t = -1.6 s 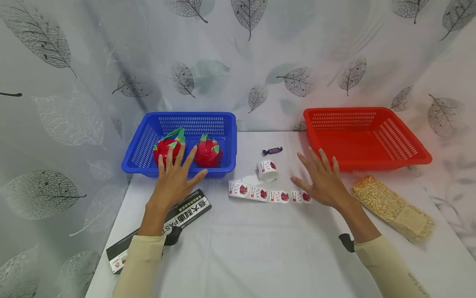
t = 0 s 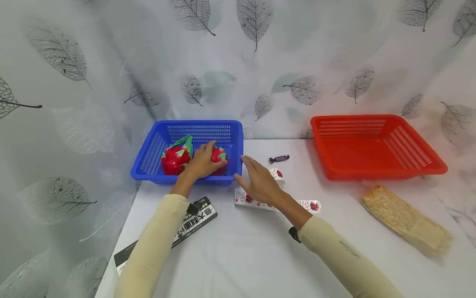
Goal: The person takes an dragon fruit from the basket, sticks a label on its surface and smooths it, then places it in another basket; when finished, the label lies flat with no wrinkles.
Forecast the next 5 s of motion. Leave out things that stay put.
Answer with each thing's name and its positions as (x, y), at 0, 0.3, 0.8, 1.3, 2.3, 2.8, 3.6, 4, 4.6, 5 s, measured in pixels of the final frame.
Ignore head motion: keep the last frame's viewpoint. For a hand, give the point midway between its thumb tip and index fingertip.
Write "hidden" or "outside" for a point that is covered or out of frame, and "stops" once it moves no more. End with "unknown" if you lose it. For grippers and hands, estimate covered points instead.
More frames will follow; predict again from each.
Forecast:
red dragon fruit with short green leaves: (218, 158) (218, 158) (218, 157) (210, 146) (222, 195) (226, 223) (245, 244) (245, 243) (237, 252) (237, 252)
left hand: (222, 151) (224, 153) (223, 154) (215, 142) (227, 196) (232, 228) (253, 248) (254, 246) (257, 205) (280, 206)
right hand: (240, 166) (238, 162) (237, 161) stops

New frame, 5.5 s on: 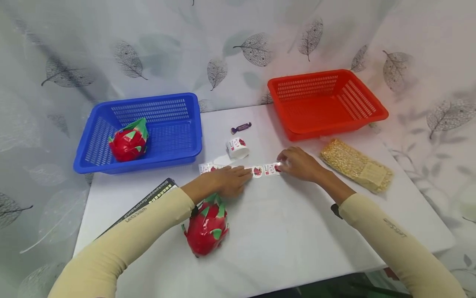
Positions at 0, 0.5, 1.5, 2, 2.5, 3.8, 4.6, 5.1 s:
white sticker label with dragon fruit picture: (272, 169) (272, 169) (275, 168) (281, 155) (275, 153) (196, 198) (186, 212) (183, 226)
left hand: (251, 182) (247, 182) (247, 183) (247, 180) (246, 177) (195, 193) (186, 211) (182, 226)
right hand: (281, 166) (282, 168) (286, 165) (293, 154) (289, 151) (219, 188) (209, 203) (204, 213)

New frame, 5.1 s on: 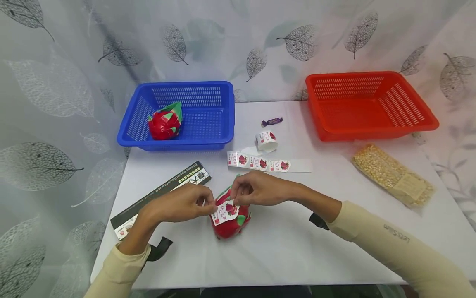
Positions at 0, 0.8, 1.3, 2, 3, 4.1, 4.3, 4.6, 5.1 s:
red dragon fruit with short green leaves: (230, 217) (230, 217) (230, 217) (230, 217) (230, 217) (226, 220) (226, 220) (227, 219) (270, 186)
white sticker label with dragon fruit picture: (225, 213) (224, 214) (226, 214) (226, 214) (226, 214) (225, 216) (225, 216) (228, 215) (278, 174)
left hand: (215, 212) (214, 216) (215, 216) (217, 216) (217, 213) (220, 187) (217, 183) (211, 164) (239, 196)
right hand: (237, 203) (235, 204) (235, 201) (234, 205) (233, 206) (225, 224) (225, 224) (226, 223) (270, 187)

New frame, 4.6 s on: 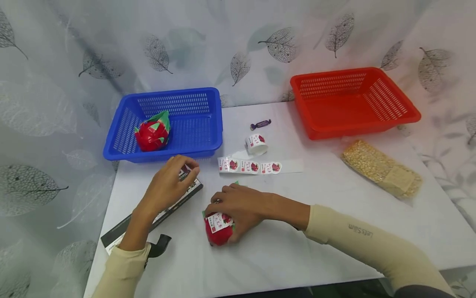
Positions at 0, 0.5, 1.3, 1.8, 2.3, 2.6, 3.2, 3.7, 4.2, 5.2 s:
red dragon fruit with short green leaves: (220, 225) (261, 188) (334, 89) (329, 105) (324, 109) stops
white sticker label with dragon fruit picture: (220, 221) (265, 177) (342, 72) (326, 87) (321, 93) (320, 95) (320, 95) (321, 97) stops
left hand: (200, 171) (231, 200) (236, 207) (238, 209) unknown
right hand: (219, 229) (259, 190) (336, 79) (323, 96) (317, 106) (316, 106) (318, 103) (310, 79) (240, 121) (215, 121)

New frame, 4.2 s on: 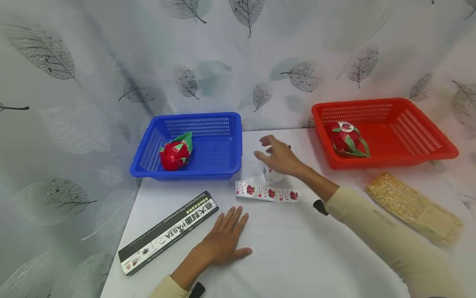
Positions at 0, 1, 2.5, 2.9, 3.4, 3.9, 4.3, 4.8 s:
red dragon fruit with long green leaves: (176, 154) (176, 154) (178, 152) (178, 151) (170, 132) (193, 166) (233, 220) (258, 243)
left hand: (252, 232) (210, 175) (186, 147) (185, 146) (179, 123) (207, 162) (247, 219) (270, 246)
right hand: (261, 145) (236, 143) stops

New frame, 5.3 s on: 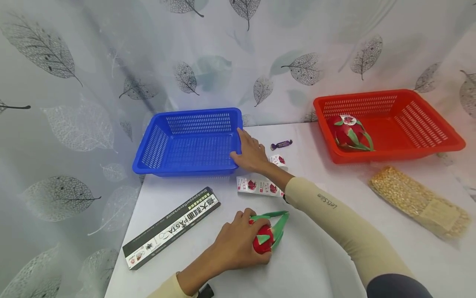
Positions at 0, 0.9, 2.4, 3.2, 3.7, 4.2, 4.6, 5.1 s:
left hand: (272, 239) (274, 241) (266, 197) (265, 199) unknown
right hand: (238, 140) (237, 138) (300, 184) (299, 196) (302, 196) (299, 194) (303, 185) (298, 186)

